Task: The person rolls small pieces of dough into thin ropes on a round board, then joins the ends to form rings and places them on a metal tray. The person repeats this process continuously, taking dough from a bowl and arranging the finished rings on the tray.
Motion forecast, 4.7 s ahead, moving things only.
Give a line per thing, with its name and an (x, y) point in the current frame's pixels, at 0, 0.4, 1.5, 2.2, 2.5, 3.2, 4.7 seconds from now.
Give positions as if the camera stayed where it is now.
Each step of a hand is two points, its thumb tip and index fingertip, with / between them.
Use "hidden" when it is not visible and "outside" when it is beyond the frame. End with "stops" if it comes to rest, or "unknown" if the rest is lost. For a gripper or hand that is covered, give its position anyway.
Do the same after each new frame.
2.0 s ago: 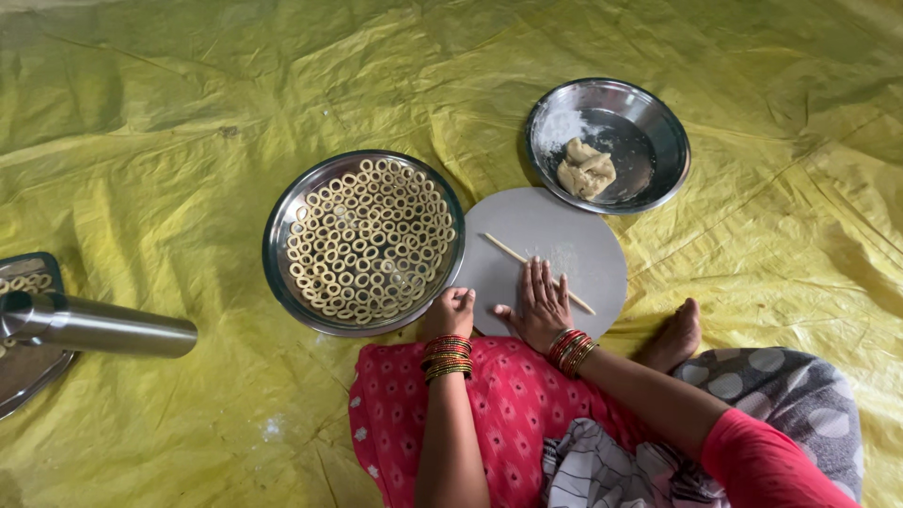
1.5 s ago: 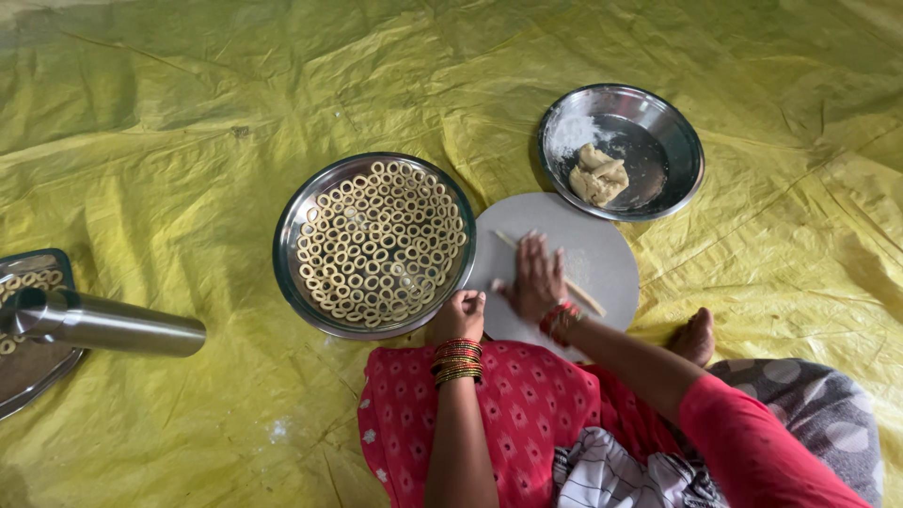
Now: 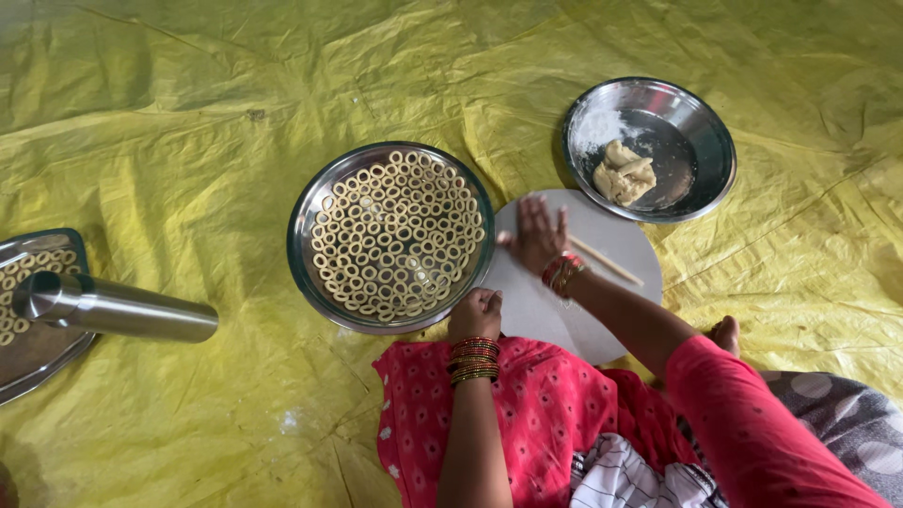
thin dough rope: (583, 247) (575, 255) (585, 245) (566, 257) (585, 253) (565, 271) (600, 271)
right hand: (498, 231)/(525, 195) (493, 238)/(519, 199) (531, 212)/(563, 181) (497, 257)/(527, 213) (514, 238)/(550, 205) (512, 282)/(546, 237) (571, 292)/(616, 254)

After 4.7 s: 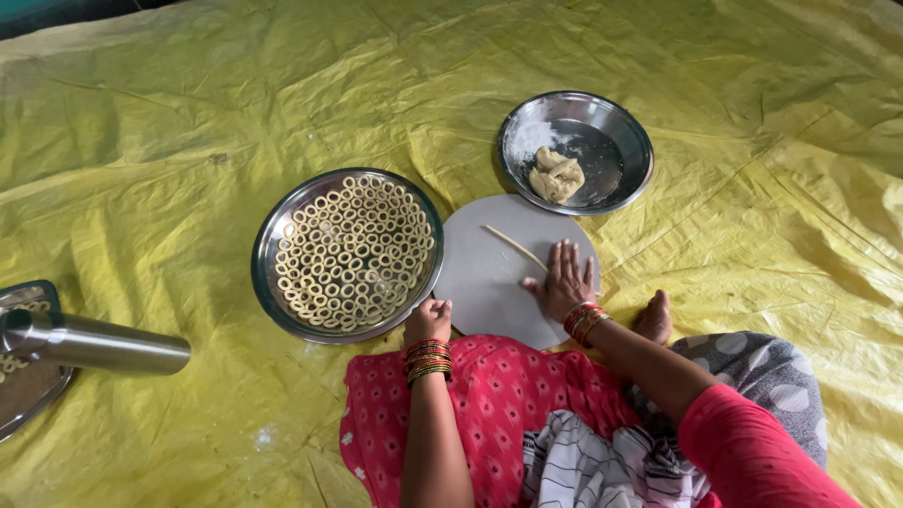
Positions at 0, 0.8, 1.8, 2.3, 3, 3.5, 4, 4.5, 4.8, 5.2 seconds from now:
thin dough rope: (543, 265) (541, 271) (544, 271) (552, 260) (536, 272) (527, 286) (516, 299) (513, 296) (503, 298) (498, 265)
right hand: (516, 286)/(552, 247) (524, 304)/(555, 265) (542, 298)/(569, 262) (561, 214)/(590, 196) (489, 295)/(521, 256) (492, 316)/(506, 278) (595, 273)/(597, 263) (480, 279)/(493, 264) (479, 280)/(481, 271) (482, 223)/(482, 217)

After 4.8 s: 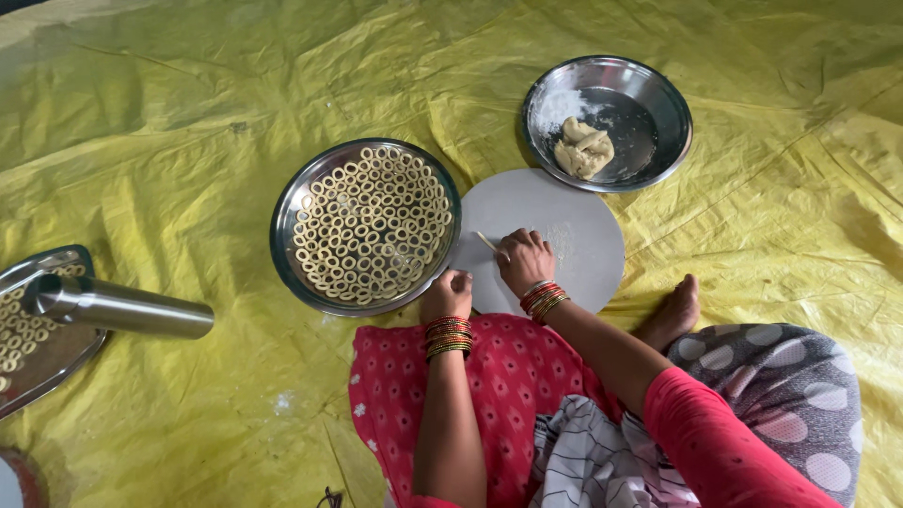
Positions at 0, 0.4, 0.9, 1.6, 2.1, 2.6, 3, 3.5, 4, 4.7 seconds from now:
thin dough rope: (525, 277) (521, 242) (520, 250) (522, 258) (523, 255) (533, 257) (522, 260) (512, 260) (512, 267) (516, 266)
right hand: (501, 257)/(503, 248) (506, 198)/(507, 192) (507, 304)/(531, 259) (519, 311)/(548, 263) (522, 309)/(556, 263) (552, 281)/(592, 240) (500, 305)/(535, 261) (499, 295)/(535, 254) (518, 306)/(551, 265) (497, 303)/(526, 257)

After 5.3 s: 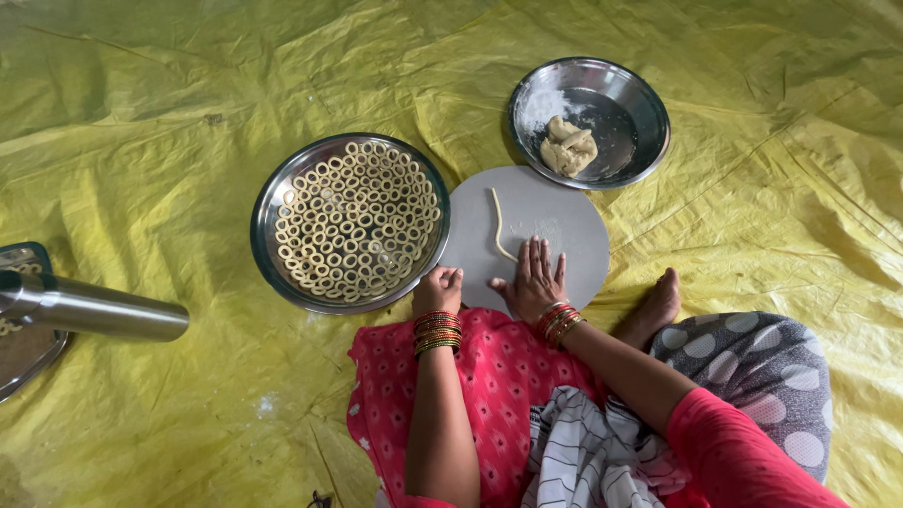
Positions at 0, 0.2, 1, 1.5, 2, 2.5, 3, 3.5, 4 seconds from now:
thin dough rope: (508, 255) (508, 263) (528, 270) (529, 274) (531, 268) (536, 275) (533, 262) stops
right hand: (486, 286)/(523, 245) (492, 294)/(521, 250) (533, 309)/(558, 269) (537, 320)/(564, 274) (569, 302)/(591, 259) (534, 321)/(552, 273) (537, 312)/(560, 273) (539, 305)/(565, 265) (588, 277)/(596, 264)

